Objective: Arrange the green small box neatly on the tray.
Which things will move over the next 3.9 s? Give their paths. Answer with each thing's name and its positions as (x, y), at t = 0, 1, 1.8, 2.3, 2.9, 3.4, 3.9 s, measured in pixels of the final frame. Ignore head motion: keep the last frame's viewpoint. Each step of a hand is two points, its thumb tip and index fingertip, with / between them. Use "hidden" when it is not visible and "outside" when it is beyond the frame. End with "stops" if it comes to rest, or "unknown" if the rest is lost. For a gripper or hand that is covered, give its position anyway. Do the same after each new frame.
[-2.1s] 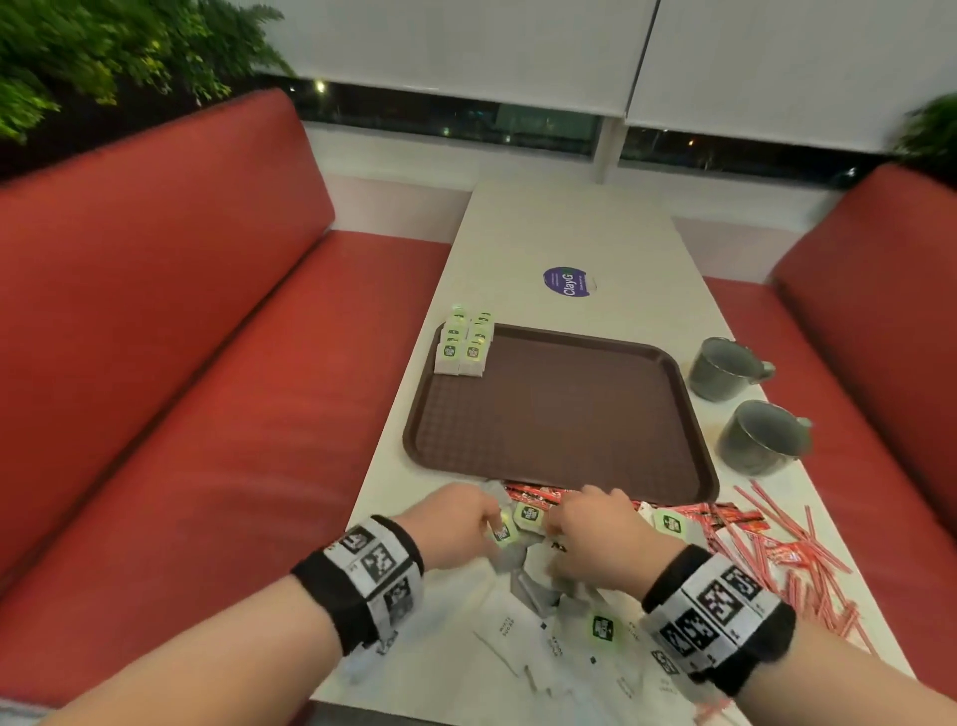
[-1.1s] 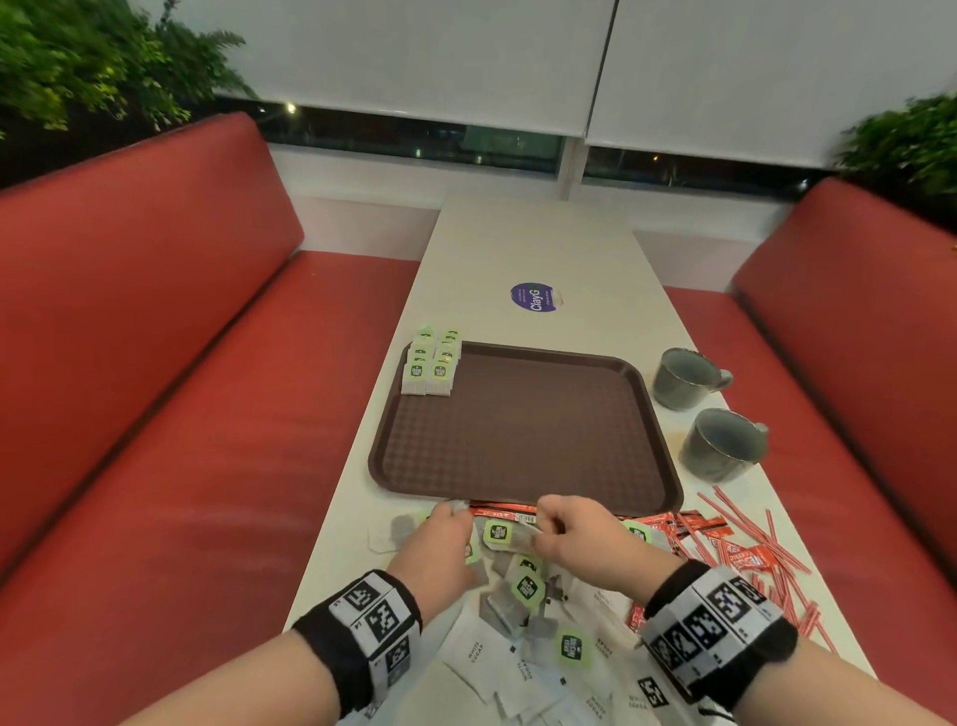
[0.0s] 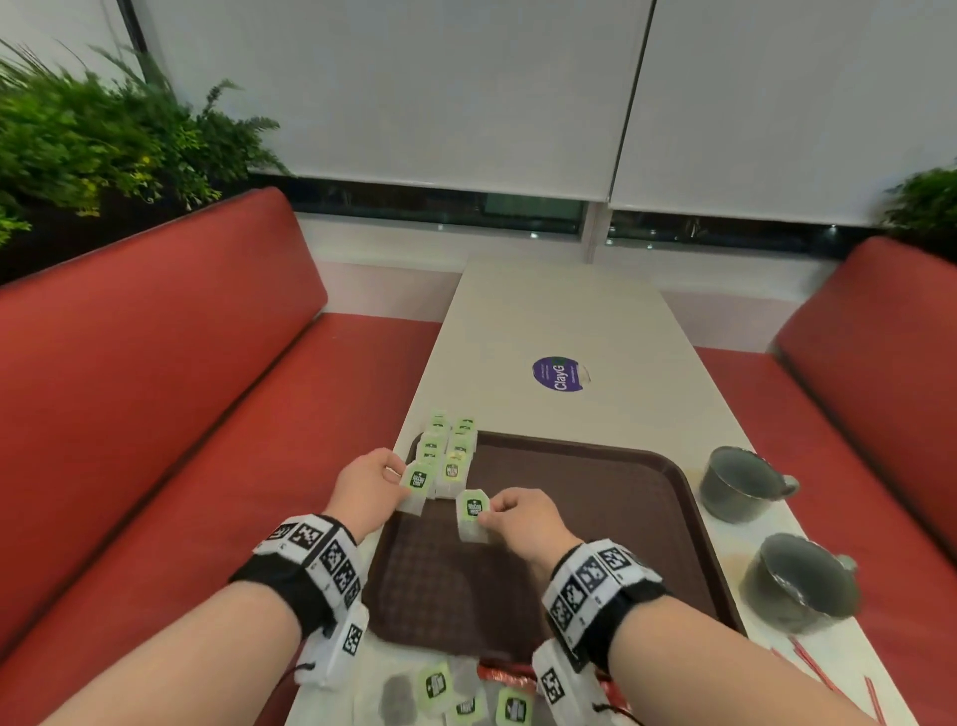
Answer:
green-tagged tea bag: (473, 515) (450, 490) (443, 500) stops
green-tagged tea bag: (422, 690) (422, 690) (422, 690) (411, 705) (384, 722) (397, 656) (412, 587)
green-tagged tea bag: hidden hidden outside hidden hidden hidden (436, 634)
left hand: (401, 488)/(405, 474) (398, 472)/(413, 458) (403, 687)/(406, 678) (344, 723)/(383, 693) (343, 725)/(360, 716) (383, 724)/outside (416, 603)/(429, 586)
right hand: (479, 521)/(486, 523) (456, 499)/(464, 484) (498, 700)/(494, 693) outside/(445, 699) (462, 714)/(441, 701) outside (433, 629)/(439, 634)

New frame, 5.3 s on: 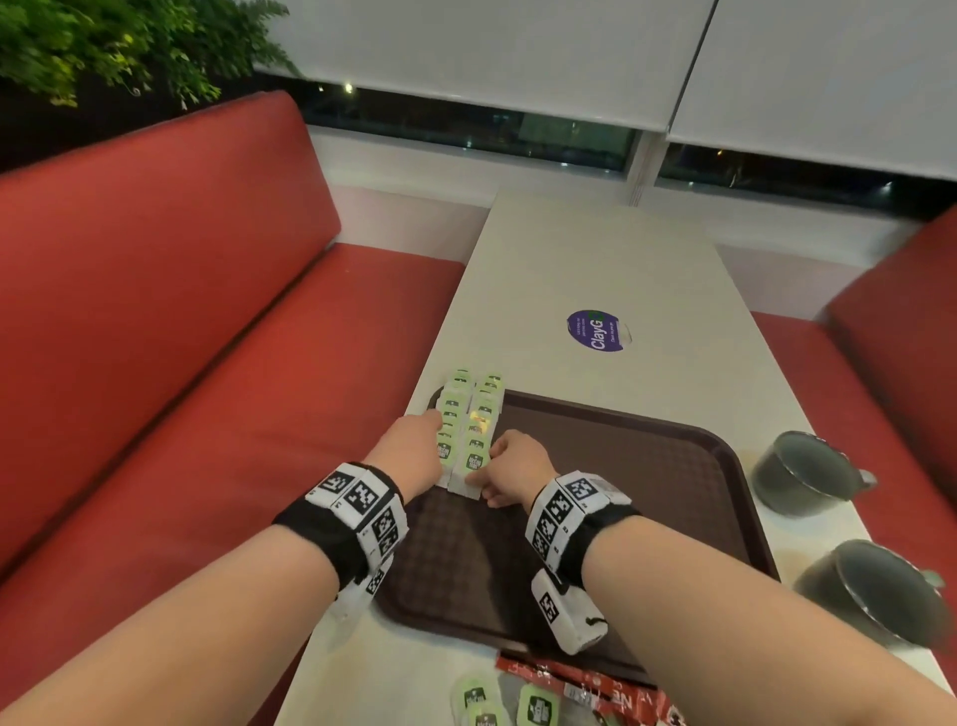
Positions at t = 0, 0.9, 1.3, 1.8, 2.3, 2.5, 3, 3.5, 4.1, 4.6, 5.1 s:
green-tagged tea bag: hidden outside outside outside (443, 669) (433, 544) (435, 464) (440, 471) (442, 469) (433, 484) (429, 511)
green-tagged tea bag: hidden hidden hidden hidden (606, 700) (548, 595) (471, 487) stops
left hand: (425, 455)/(438, 428) outside outside outside (430, 666)/(434, 682) (417, 537)/(424, 554) (415, 459)/(419, 462) (417, 468)/(423, 462) (436, 482)/(430, 438) (445, 499)/(437, 449) outside/(490, 690)
right hand: (472, 481)/(490, 456) outside outside outside/(612, 725) (628, 696)/(640, 716) (568, 595)/(567, 591) (476, 481)/(475, 466) (475, 479)/(487, 456) (477, 470)/(487, 441) (482, 453)/(493, 436) outside/(580, 717)

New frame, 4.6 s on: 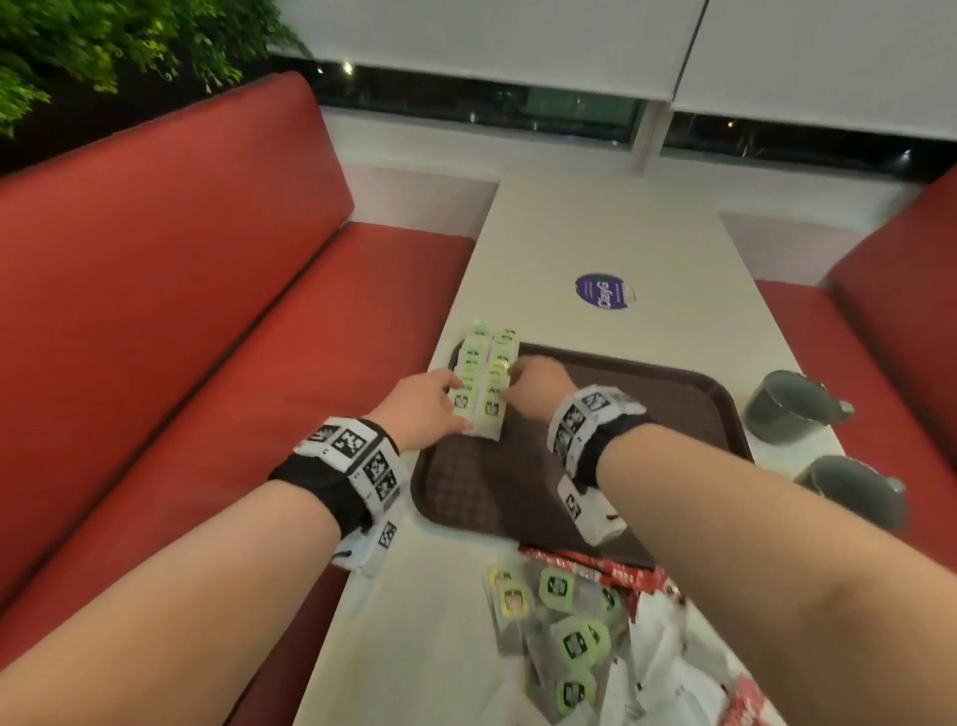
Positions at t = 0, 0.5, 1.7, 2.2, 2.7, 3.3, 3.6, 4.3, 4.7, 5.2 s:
green-tagged tea bag: (511, 609) (510, 599) (456, 530) (454, 431) stops
green-tagged tea bag: hidden (616, 607) (609, 646) (544, 478) (486, 430) (482, 425) (485, 427) stops
green-tagged tea bag: hidden hidden hidden hidden hidden hidden (585, 647) (582, 637) (567, 629) (548, 619)
left hand: (473, 421)/(463, 383) (518, 615)/(515, 571) (442, 530)/(466, 529) (442, 406)/(461, 406) (434, 397)/(452, 398) (434, 390)/(452, 393) (439, 392)/(448, 387) (508, 605)/(510, 570) (513, 604)/(506, 556) (509, 616)/(505, 554)
right hand: (502, 388)/(511, 375) (605, 603)/(590, 580) (631, 637)/(607, 646) (552, 476)/(547, 479) (499, 432)/(491, 414) (492, 416)/(491, 402) (498, 410)/(502, 399) (600, 667)/(586, 640) (572, 676)/(567, 653) (560, 669)/(551, 666)

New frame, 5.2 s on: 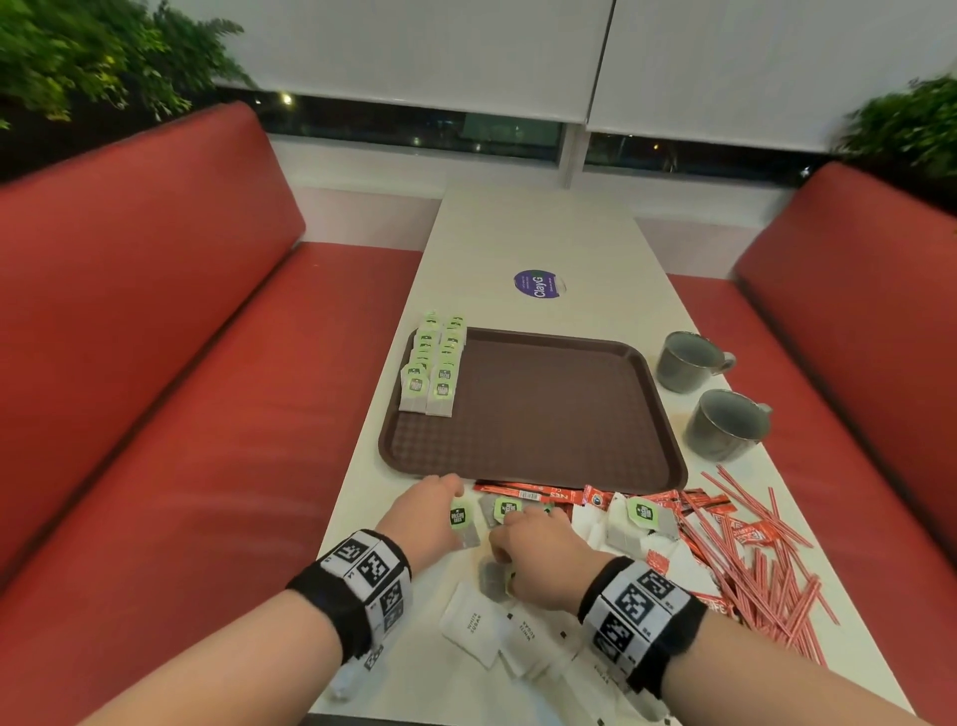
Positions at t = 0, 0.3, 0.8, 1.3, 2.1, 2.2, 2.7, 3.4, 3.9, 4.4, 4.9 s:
green-tagged tea bag: (462, 521) (445, 510) (401, 451) (409, 404) (413, 404) (414, 400) (417, 399) (417, 399) (417, 399) hidden hidden
green-tagged tea bag: (500, 530) (489, 524) (517, 476) (445, 414) (440, 406) (441, 401) (442, 403) (442, 403) (442, 403) (442, 403) hidden
green-tagged tea bag: hidden hidden hidden hidden (511, 509) (511, 509) (511, 509) (512, 514) (494, 505) (418, 400) (410, 413)
green-tagged tea bag: hidden hidden hidden hidden (531, 543) (531, 543) (531, 543) (523, 545) (526, 548) (515, 450) (439, 411)
left hand: (469, 535)/(463, 489) (440, 510)/(445, 510) (391, 444)/(393, 439) (404, 379)/(414, 382) (398, 378)/(406, 372) (406, 370)/(410, 365) (467, 503)/(471, 493) (505, 508)/(503, 499) (487, 509)/(484, 494) (411, 385)/(427, 381) (407, 383)/(426, 380)
right hand: (511, 565)/(505, 565) (491, 530)/(509, 533) (526, 483)/(528, 473) (450, 406)/(454, 403) (451, 390)/(454, 388) (462, 376)/(465, 376) (578, 488)/(576, 490) (516, 539)/(543, 523) (537, 539)/(546, 542) (518, 439)/(520, 438) (448, 397)/(447, 394)

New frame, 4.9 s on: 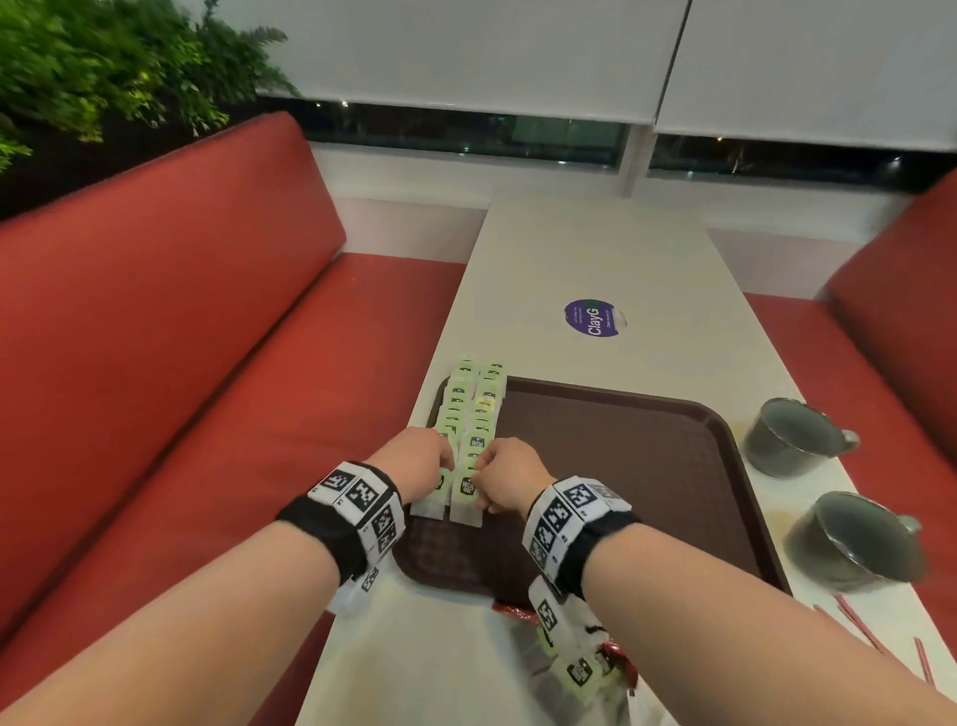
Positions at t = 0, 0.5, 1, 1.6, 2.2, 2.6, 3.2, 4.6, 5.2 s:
green-tagged tea bag: hidden hidden hidden (541, 664) (573, 687) (568, 674) (434, 517) (431, 502) (429, 513)
green-tagged tea bag: (753, 701) (753, 701) (753, 701) (753, 701) (740, 689) (771, 711) (614, 540) (462, 509) (462, 509)
left hand: (429, 459)/(454, 450) (428, 463)/(439, 443) (415, 492)/(426, 493) (493, 633)/(496, 614) (543, 685)/(571, 655) (540, 694)/(569, 690) (422, 501)/(423, 502) (426, 483)/(423, 472) (534, 654)/(544, 624)
right hand: (478, 477)/(477, 476) (489, 477)/(489, 469) (484, 495)/(482, 495) (756, 596)/(749, 585) (762, 693)/(732, 642) (781, 709)/(789, 719) (624, 543)/(630, 549) (494, 482)/(500, 479) (655, 700)/(649, 684)

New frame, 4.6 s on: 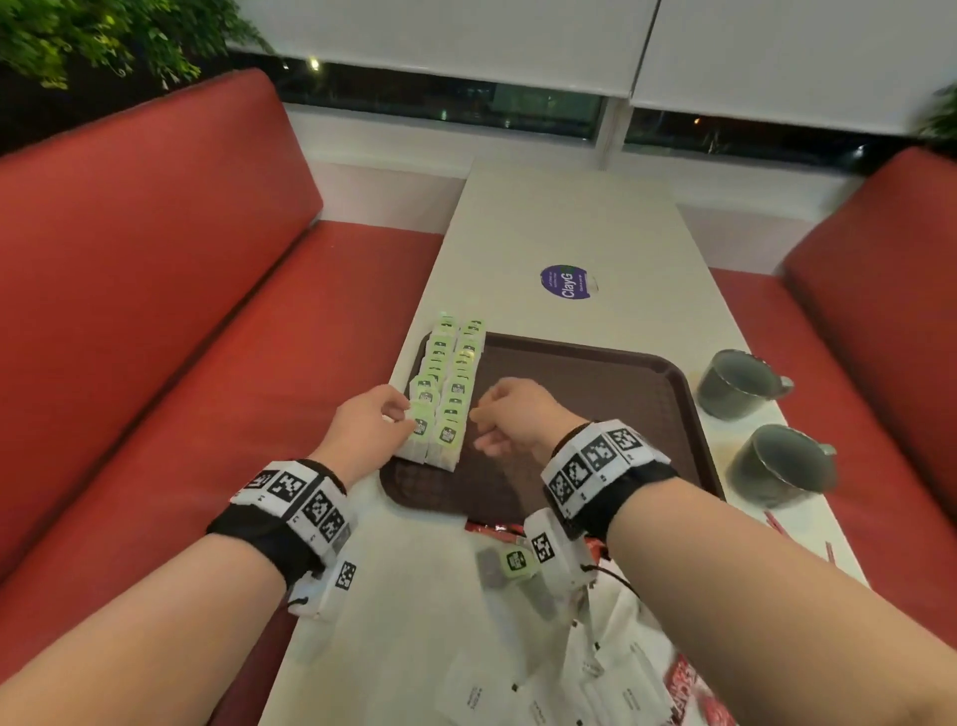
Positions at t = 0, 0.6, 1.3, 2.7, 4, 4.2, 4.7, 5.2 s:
green-tagged tea bag: (511, 563) (518, 568) (501, 568) (413, 445) stops
green-tagged tea bag: (558, 590) (558, 590) (524, 558) (446, 463) (443, 453) stops
green-tagged tea bag: hidden hidden hidden (506, 563) (506, 563) (506, 563) (502, 571) (482, 569)
green-tagged tea bag: hidden hidden hidden hidden hidden (673, 612) (668, 597) (665, 572)
left hand: (412, 419)/(410, 410) (510, 558)/(518, 538) (488, 564)/(493, 543) (394, 439)/(406, 438) (420, 478)/(419, 465) (497, 550)/(500, 535) (496, 581)/(481, 599) (470, 575)/(484, 538)
right hand: (475, 415)/(481, 412) (610, 578)/(606, 568) (547, 569)/(543, 551) (452, 457)/(446, 441) (562, 421)/(561, 420) (685, 514)/(684, 509) (648, 595)/(676, 582) (672, 578)/(666, 557)

